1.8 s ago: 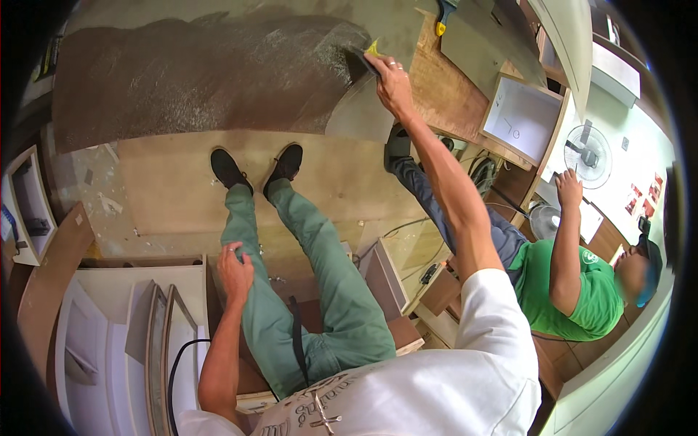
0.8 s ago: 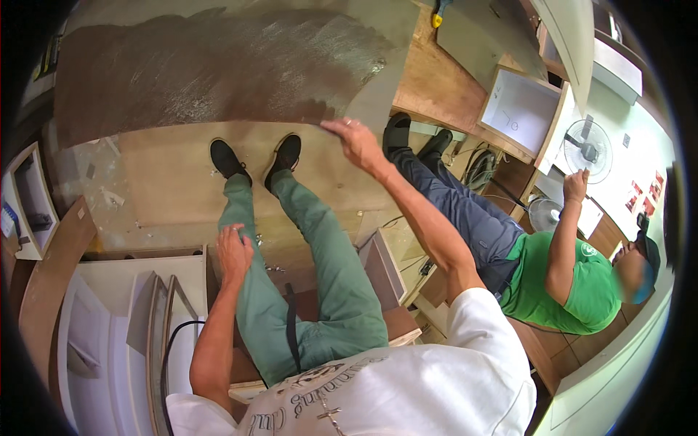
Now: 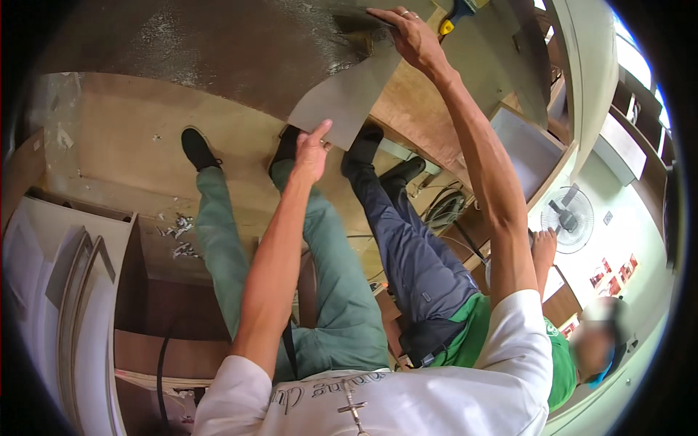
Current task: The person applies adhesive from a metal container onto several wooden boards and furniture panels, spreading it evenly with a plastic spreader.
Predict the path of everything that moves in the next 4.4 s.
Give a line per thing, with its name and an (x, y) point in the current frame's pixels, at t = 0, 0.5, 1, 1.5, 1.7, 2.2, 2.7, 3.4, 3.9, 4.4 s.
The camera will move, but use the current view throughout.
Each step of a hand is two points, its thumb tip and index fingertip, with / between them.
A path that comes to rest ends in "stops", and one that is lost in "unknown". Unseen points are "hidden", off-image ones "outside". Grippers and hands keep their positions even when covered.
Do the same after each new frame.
blue plastic spreader: (365, 21) (356, 61) (382, 101) (364, 108) (374, 99) (360, 92) (364, 110) (308, 145) (316, 149) (369, 128)
large grey-brown laminate sheet: (245, 33) (253, 33) (243, 37) (244, 44) (249, 41) (249, 37) (253, 34) (260, 33) (251, 36) (262, 37)
left hand: (327, 121)/(325, 117) (334, 131)/(334, 114) (332, 142)/(335, 127) (329, 151)/(334, 135) (334, 151)/(339, 132) (341, 153)/(350, 146) (342, 160)/(350, 155) (350, 165)/(353, 141) (355, 176)/(362, 161) (359, 177)/(368, 158)
right hand: (391, 33)/(365, 17) (393, 58)/(363, 53) (417, 106)/(386, 90) (392, 119)/(374, 104) (398, 114)/(374, 95) (387, 93)/(364, 80) (389, 134)/(361, 118) (340, 149)/(313, 135) (339, 160)/(317, 143) (404, 133)/(381, 116)

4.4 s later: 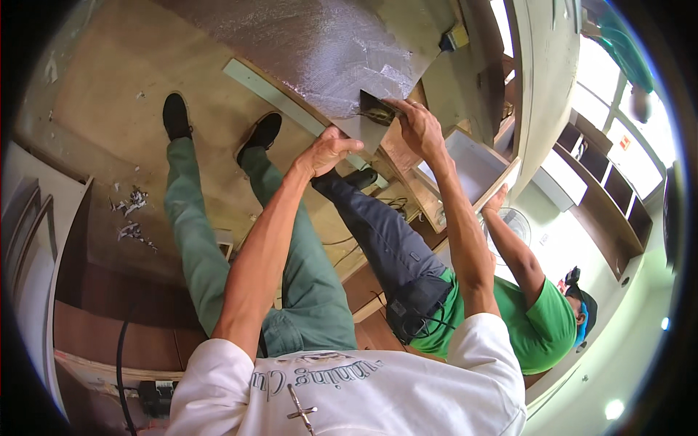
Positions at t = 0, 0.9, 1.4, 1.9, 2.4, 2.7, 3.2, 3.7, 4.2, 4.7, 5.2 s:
blue plastic spreader: (375, 107) (381, 105) (339, 122) (392, 95) (371, 45) (357, 56) (368, 58) (384, 65) outside (294, 27) (216, 76)
large grey-brown laminate sheet: (300, 17) (303, 25) (306, 25) (303, 22) outside outside outside outside outside outside (255, 4)
left hand: (360, 145)/(368, 132) (352, 124)/(360, 114) (347, 123)/(355, 115) (353, 126)/(360, 119) (335, 150)/(340, 136) (266, 147)/(258, 132) unknown
right hand: (402, 115)/(387, 99) (390, 124)/(371, 102) (368, 134)/(349, 119) (405, 109)/(396, 90) (394, 55)/(389, 34) (364, 72)/(365, 52) (360, 63)/(371, 62) (374, 71)/(386, 68) outside (290, 25)/(297, 30) (221, 75)/(217, 76)

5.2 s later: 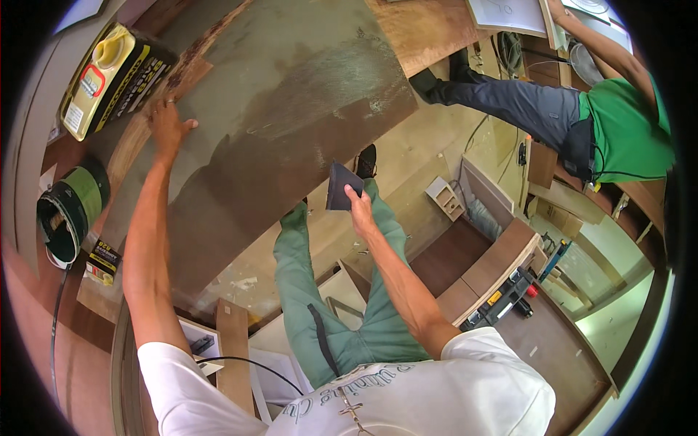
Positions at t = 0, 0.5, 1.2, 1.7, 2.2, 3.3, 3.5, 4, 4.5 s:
blue plastic spreader: (342, 187) (380, 182) (474, 126) (492, 128) (492, 134) (517, 138) (504, 133) (451, 151) (434, 161)
large grey-brown laminate sheet: (273, 136) (273, 126) (461, 406) hidden outside (264, 155) (265, 128) (241, 139) (260, 117)
left hand: (189, 121)/(172, 90) (195, 170)/(190, 151) outside outside outside (285, 251)/(274, 233) (287, 201)/(283, 186) (281, 199)/(279, 183) (222, 189)/(215, 186)
right hand: (345, 186)/(341, 183) (386, 184)/(380, 179) (484, 127)/(475, 116) (501, 127)/(489, 115) (499, 135)/(487, 125) (524, 138)/(515, 124) (512, 136)/(508, 122) (460, 150)/(453, 143) (432, 162)/(426, 155)

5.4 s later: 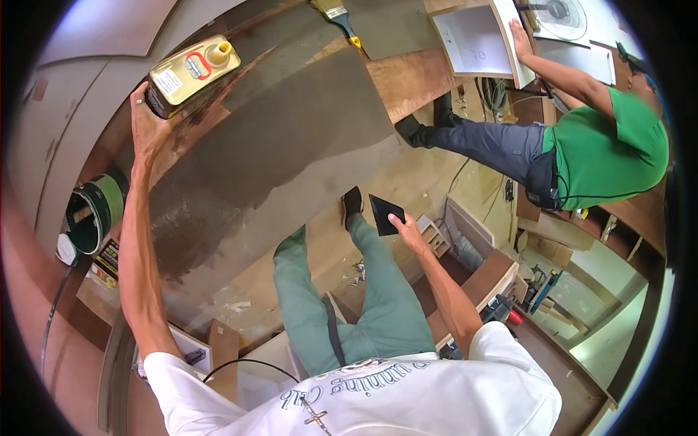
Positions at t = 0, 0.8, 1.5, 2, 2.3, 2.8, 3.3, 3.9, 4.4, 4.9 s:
blue plastic spreader: (385, 215) (359, 164) (391, 177) (396, 169) (398, 171) (396, 166) (401, 158) (352, 153) (354, 156) (344, 133)
black and yellow metal adhesive can: (194, 78) (264, 106) (302, 196) (290, 229) (257, 258) (288, 218) (316, 200) (298, 224) (243, 193) (188, 153)
left hand: (177, 111)/(147, 82) (240, 123)/(228, 58) (312, 192)/(272, 128) (307, 223)/(251, 163) (275, 251)/(215, 190) (308, 207)/(254, 143) (339, 186)/(283, 124) (295, 242)/(261, 192) (240, 232)/(200, 193) (192, 101)/(159, 60)
right hand: (388, 215)/(385, 212) (364, 155)/(354, 157) (397, 173)/(388, 177) (404, 165)/(394, 168) (405, 165)/(395, 169) (406, 162)/(395, 164) (411, 155)/(400, 157) (369, 157)/(355, 151) (368, 158)/(353, 151) (355, 147)/(344, 133)

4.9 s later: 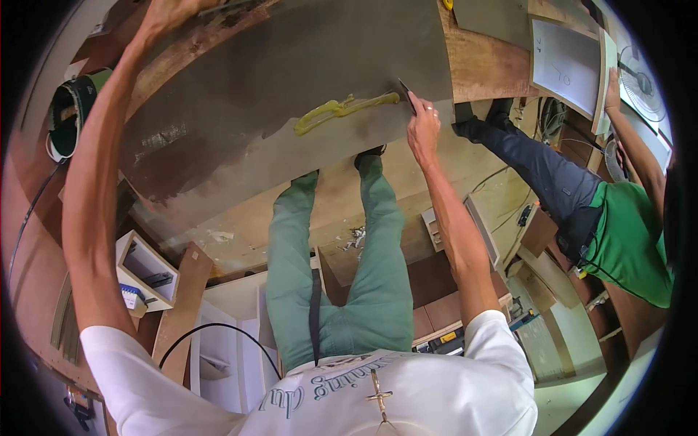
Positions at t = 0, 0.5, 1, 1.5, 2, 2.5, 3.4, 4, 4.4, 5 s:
blue plastic spreader: (407, 95) (350, 98) (388, 90) (380, 128) (408, 108) (398, 109) (438, 93) (479, 138) (464, 114) (487, 148)
large grey-brown laminate sheet: (289, 98) (289, 98) (289, 98) (289, 98) (289, 98) (328, 101) (345, 90) (343, 95) (342, 93) (339, 90)
black and yellow metal adhesive can: (216, 53) (172, 10) hidden hidden hidden hidden hidden hidden hidden hidden
left hand: outside (195, 6)/outside (204, 93)/(170, 87) (357, 149)/(354, 143) (379, 149)/(375, 133) (432, 133)/(423, 116) (439, 120)/(443, 108) (436, 124)/(444, 110) (431, 120)/(446, 106) (436, 120)/(449, 108)
right hand: (413, 114)/(406, 94) (365, 112)/(352, 94) (403, 96)/(383, 88) (391, 130)/(373, 125) (424, 115)/(403, 115) (419, 109)/(401, 105) (453, 92)/(436, 89) (489, 140)/(471, 136) (477, 112)/(457, 116) (503, 142)/(486, 144)

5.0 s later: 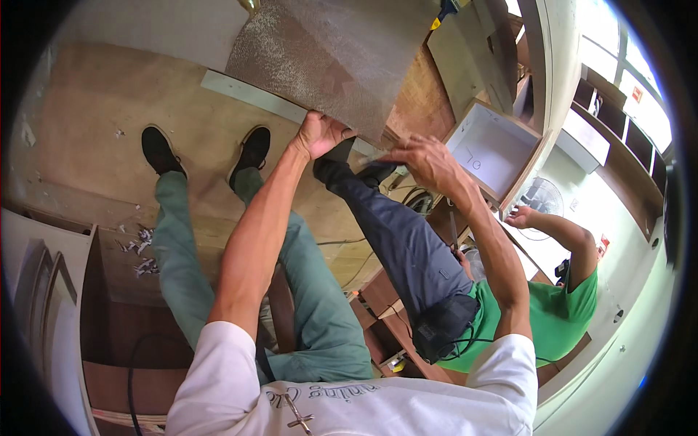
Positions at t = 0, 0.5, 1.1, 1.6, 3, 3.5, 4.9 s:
blue plastic spreader: (382, 160) (269, 1) (255, 18) (208, 10) outside (135, 59) hidden
large grey-brown laminate sheet: (251, 22) outside outside outside outside outside outside
left hand: (332, 101)/(355, 99) (135, 139)/(144, 130) (109, 45)/(118, 48) (110, 36)/(111, 47) (82, 34)/(85, 44) (85, 37)/(84, 48) unknown
right hand: (409, 160)/(384, 154) (287, 19)/(270, 2) (269, 34)/(259, 14) (224, 31)/(206, 8) outside (153, 64)/(139, 46) unknown

